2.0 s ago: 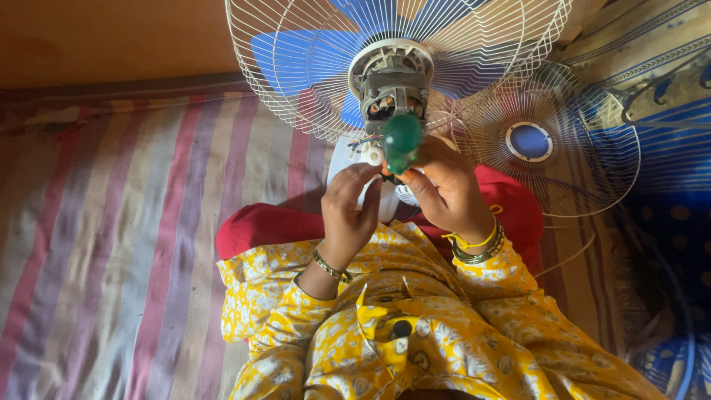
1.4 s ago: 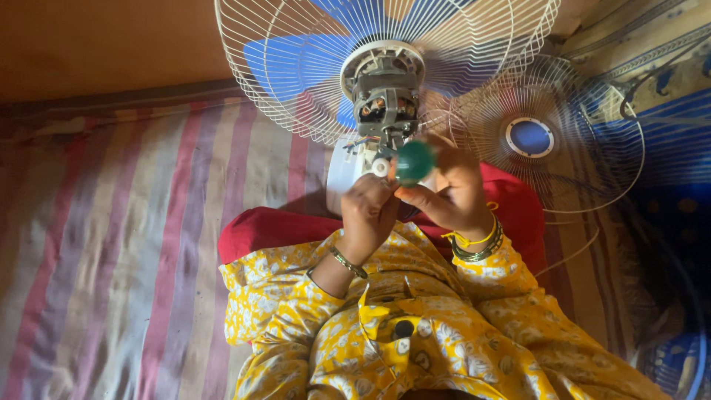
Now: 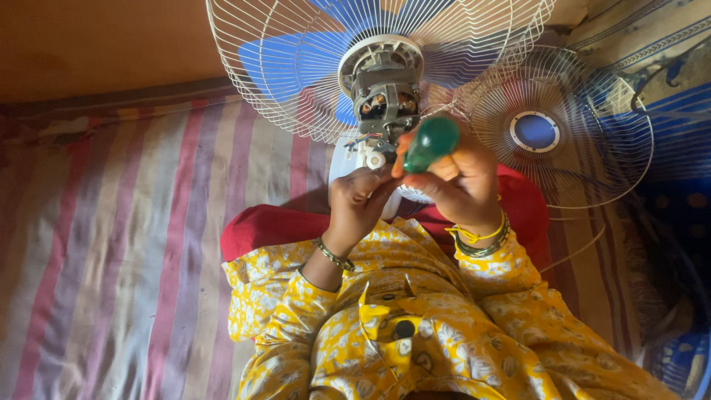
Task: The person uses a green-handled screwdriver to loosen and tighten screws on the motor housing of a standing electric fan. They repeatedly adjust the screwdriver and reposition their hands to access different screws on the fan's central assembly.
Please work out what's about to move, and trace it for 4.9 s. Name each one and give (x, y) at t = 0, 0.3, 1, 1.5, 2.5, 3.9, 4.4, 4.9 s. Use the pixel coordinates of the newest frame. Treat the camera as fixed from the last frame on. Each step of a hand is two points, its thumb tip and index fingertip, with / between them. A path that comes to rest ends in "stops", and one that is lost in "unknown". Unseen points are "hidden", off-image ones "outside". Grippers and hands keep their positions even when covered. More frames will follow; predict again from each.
green-handled screwdriver: (425, 149) (426, 142) (409, 149) (405, 152) (404, 147) (417, 164) (407, 157) (428, 139)
right hand: (408, 179)/(407, 140) (422, 171)/(410, 135) (405, 190)/(409, 152) (397, 181)/(396, 155) (402, 183)/(395, 138) (405, 190)/(406, 150) (412, 189)/(412, 146) (428, 167)/(416, 133)

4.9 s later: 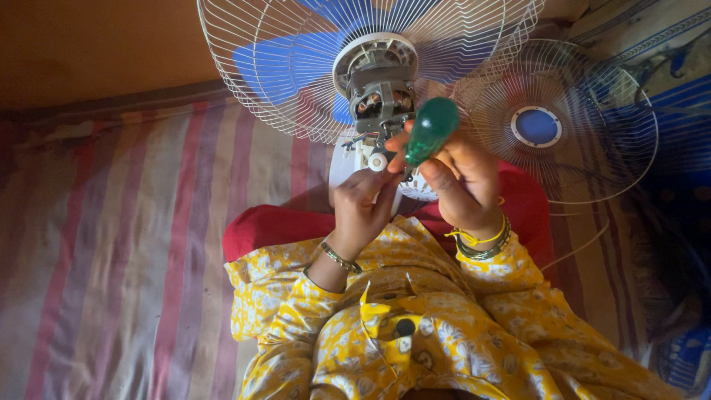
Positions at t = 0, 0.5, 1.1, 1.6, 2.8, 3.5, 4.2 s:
green-handled screwdriver: (427, 139) (408, 134) (431, 117) (421, 130) (422, 144) (426, 153) (418, 132)
black fan gearbox with white knob: (388, 167) (386, 168) (390, 167) (391, 168) (388, 166) (377, 172) (373, 167)
left hand: (394, 180)/(396, 169) (405, 184)/(399, 181) (405, 178)/(404, 162) (405, 180)/(401, 173) (364, 165)/(360, 157) (371, 168)/(344, 135) (358, 169)/(351, 144)
right hand: (427, 167)/(415, 133) (423, 160)/(392, 144) (429, 150)/(422, 109) (431, 161)/(411, 129) (411, 179)/(419, 149) (393, 180)/(409, 154) (400, 168)/(404, 128)

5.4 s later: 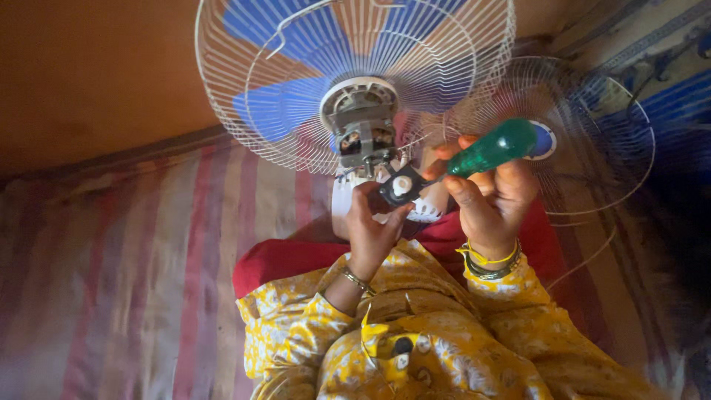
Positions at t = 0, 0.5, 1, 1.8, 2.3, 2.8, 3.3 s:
green-handled screwdriver: (475, 158) (464, 175) (489, 145) (445, 127) (437, 136) (426, 141) (417, 150)
left hand: (411, 205)/(379, 185) (411, 209)/(378, 187) (408, 207)/(379, 186) (395, 203)/(374, 176) stops
right hand: (451, 179)/(466, 143) (431, 195)/(451, 158) (458, 168)/(478, 139) (426, 157)/(438, 126) (418, 167)/(430, 138) (414, 174)/(418, 140) (418, 184)/(400, 142)

